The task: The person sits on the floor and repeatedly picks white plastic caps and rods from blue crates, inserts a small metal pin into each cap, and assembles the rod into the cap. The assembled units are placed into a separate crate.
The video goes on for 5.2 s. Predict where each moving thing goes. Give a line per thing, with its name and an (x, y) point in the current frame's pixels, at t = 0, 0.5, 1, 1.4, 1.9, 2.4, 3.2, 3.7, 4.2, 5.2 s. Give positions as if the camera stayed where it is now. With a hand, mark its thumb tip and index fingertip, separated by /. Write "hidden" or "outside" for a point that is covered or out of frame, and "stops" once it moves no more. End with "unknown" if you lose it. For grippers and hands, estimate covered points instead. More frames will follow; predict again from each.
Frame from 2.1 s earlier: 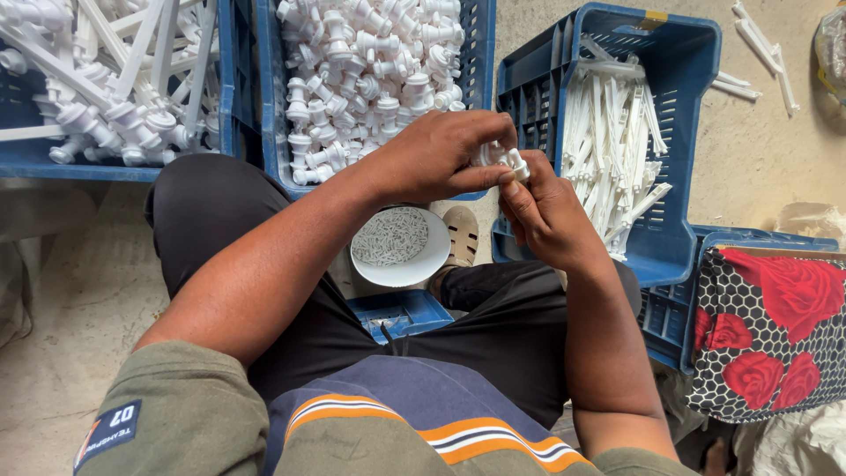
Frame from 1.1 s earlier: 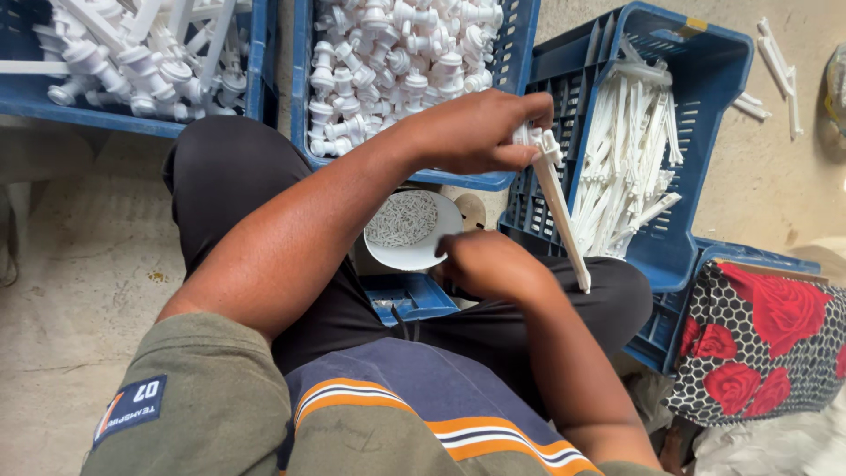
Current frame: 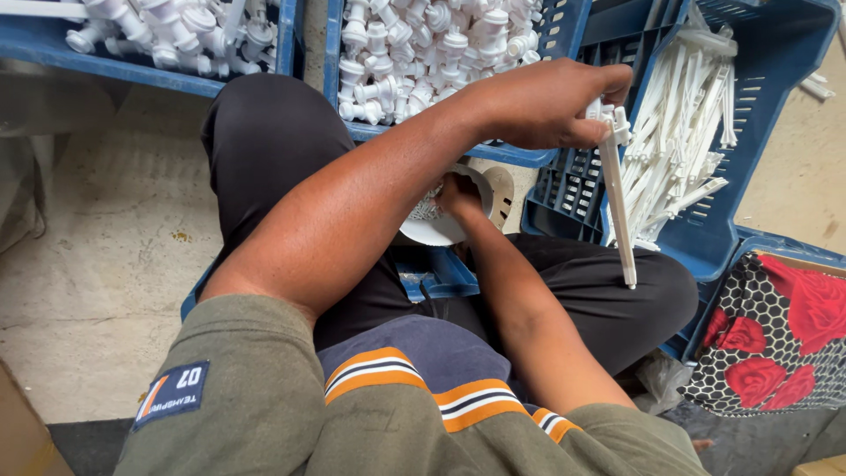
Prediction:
white plastic rod with cap fitted: (612, 178) (605, 145) (604, 143) (612, 132) (614, 127) (613, 138) (611, 131) outside hidden hidden
left hand: (612, 140)/(619, 97) (596, 140)/(606, 99) (600, 148)/(607, 99) (603, 148)/(611, 102) (618, 155)/(618, 99) (612, 164)/(614, 109) (601, 150)/(627, 96) outside (428, 41)/outside (430, 15)/outside
right hand: (434, 199)/(438, 188) (546, 233)/(541, 222) (623, 146)/(673, 132) (625, 146)/(680, 152) (613, 140)/(669, 129) (607, 156)/(613, 138) (604, 135)/(619, 122) (665, 126)/(681, 111) (626, 171)/(643, 140) (735, 173)/(742, 169)

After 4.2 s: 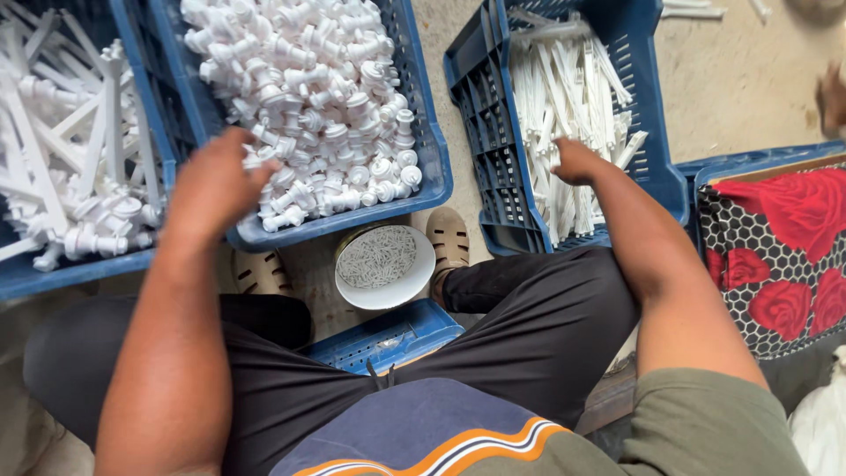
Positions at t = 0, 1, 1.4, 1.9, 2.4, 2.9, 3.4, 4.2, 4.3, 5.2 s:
white plastic cap: hidden hidden (303, 101) (358, 139) (398, 176) (401, 193) (405, 197) (403, 198) (404, 198) (409, 205)
white plastic rod: hidden (607, 63) (643, 95) (511, 233) (458, 192) (440, 199) stops
left hand: (274, 167)/(248, 143) (296, 131)/(300, 89) (316, 100)/(317, 87) (377, 169)/(369, 114) (427, 208)/(419, 162) (435, 221)/(429, 179) (433, 224)/(433, 189) (432, 216)/(419, 186) (432, 218)/(419, 184) (424, 222)/(416, 193)
right hand: (546, 170)/(550, 137) (579, 163)/(586, 155) (576, 201)/(622, 141) (479, 196)/(481, 160) (458, 208)/(446, 177) (448, 214)/(446, 192) (444, 219)/(443, 194) (434, 223)/(436, 181) (435, 223)/(433, 184) (430, 218)/(448, 193)

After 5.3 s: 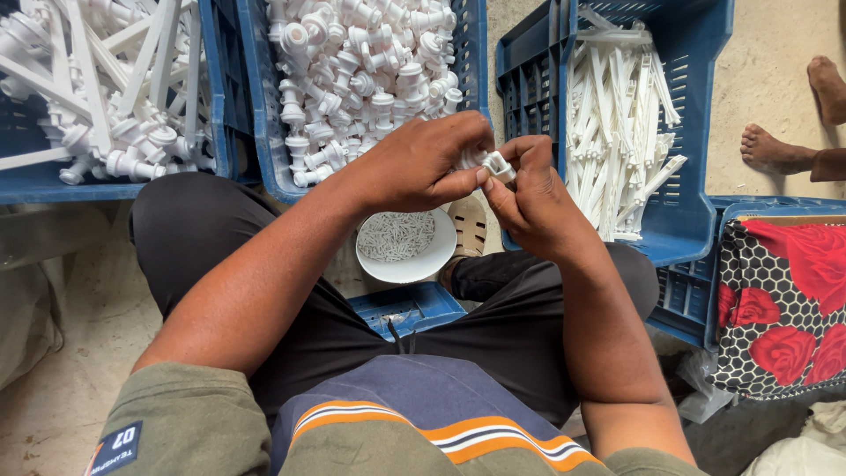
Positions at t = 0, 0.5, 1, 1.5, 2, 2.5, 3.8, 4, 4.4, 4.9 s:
white plastic cap: (471, 161) (474, 163) (468, 154) (470, 141) (471, 141) (480, 140) (492, 147) (477, 150) stops
white plastic rod: (500, 168) (499, 169) (497, 158) (500, 165) (514, 173) (547, 210) (562, 217) (517, 188) (519, 212) (495, 171)
small metal pin: hidden hidden hidden hidden hidden hidden hidden hidden (518, 183) (472, 168)
left hand: (483, 179)/(477, 150) (479, 180)/(479, 153) (478, 166)/(480, 134) (479, 161)/(483, 127) (479, 163)/(481, 132) (486, 166)/(491, 136) (497, 165)/(505, 131) (483, 170)/(492, 131) (476, 174)/(481, 139) (479, 181)/(480, 139)
right hand: (487, 180)/(511, 158) (487, 180)/(506, 162) (486, 180)/(506, 151) (488, 183)/(504, 163) (512, 194)/(547, 140) (386, 249)/(384, 245) (411, 252)/(425, 240) (480, 262)/(486, 250) (528, 183)/(531, 174) (474, 170)/(474, 175)

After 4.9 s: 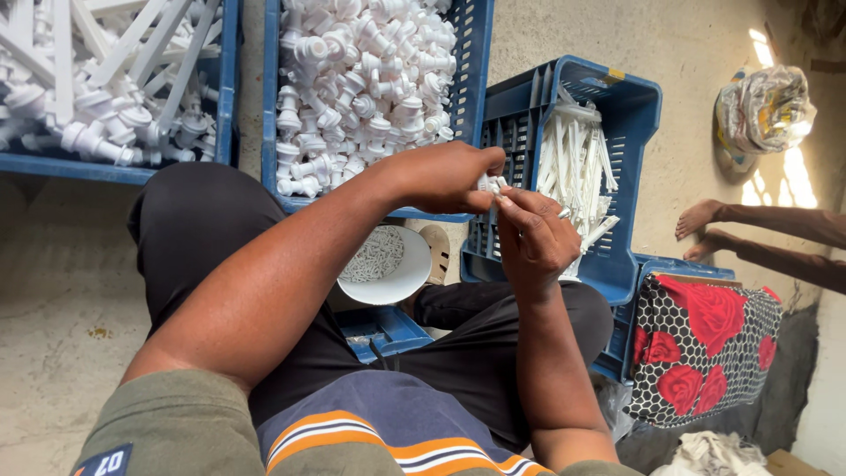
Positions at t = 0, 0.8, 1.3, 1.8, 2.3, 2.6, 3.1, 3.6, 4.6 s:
white plastic cap: (486, 184) (495, 184) (497, 186) (494, 188) (495, 188) (496, 187) (499, 193) (499, 197) (477, 186)
white plastic rod: (502, 201) (507, 189) (510, 188) (510, 193) (515, 193) (518, 193) (525, 210) (518, 206) (548, 243)
small metal pin: (497, 194) (503, 195) (504, 197) (504, 196) (504, 197) (507, 195) (507, 204) (502, 213) hidden
left hand: (490, 207)/(490, 172) (497, 207)/(498, 170) (501, 208)/(499, 171) (506, 210)/(500, 175) (506, 209)/(500, 176) (498, 209)/(483, 191) (496, 212)/(508, 172) (505, 212)/(512, 178) (473, 212)/(492, 170)
right hand: (497, 196)/(500, 200) (502, 201)/(509, 199) (501, 203)/(511, 198) (508, 200)/(516, 192) (506, 205)/(524, 217) (509, 203)/(528, 219) (501, 210)/(532, 194) (492, 220)/(514, 194) (491, 219)/(512, 188)

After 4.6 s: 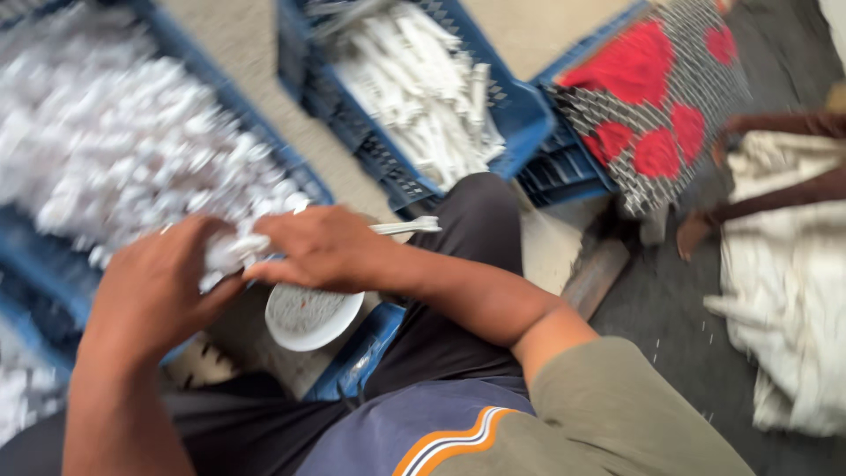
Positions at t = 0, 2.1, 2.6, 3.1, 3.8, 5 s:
white plastic cap: (225, 254) hidden (117, 229) (170, 260) outside hidden
white plastic rod: (346, 234) (274, 198) (254, 181) (289, 189) outside outside
right hand: (255, 279)/(256, 228) (170, 212)/(140, 161) (271, 218)/(233, 176) (276, 211)/(268, 185) (260, 187)/(259, 133) (419, 188)/(431, 163)

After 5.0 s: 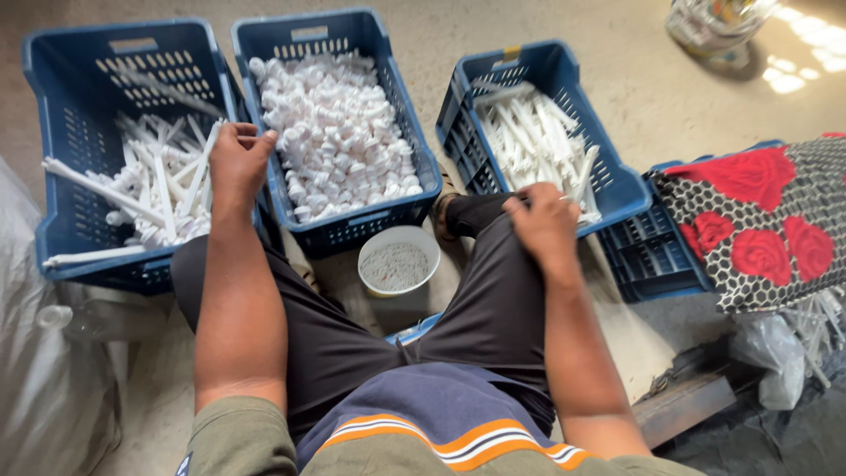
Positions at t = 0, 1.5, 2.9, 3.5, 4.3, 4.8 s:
left hand: (272, 136)/(253, 134) (334, 141)/(319, 136) (365, 163)/(347, 151) (367, 155)/(352, 140) (357, 166)/(343, 151) (377, 162)/(367, 149)
right hand: (507, 204)/(522, 194) (433, 226)/(441, 201) (429, 221)/(439, 199) (463, 199)/(460, 190) (509, 179)/(504, 160) (534, 141)/(538, 142)

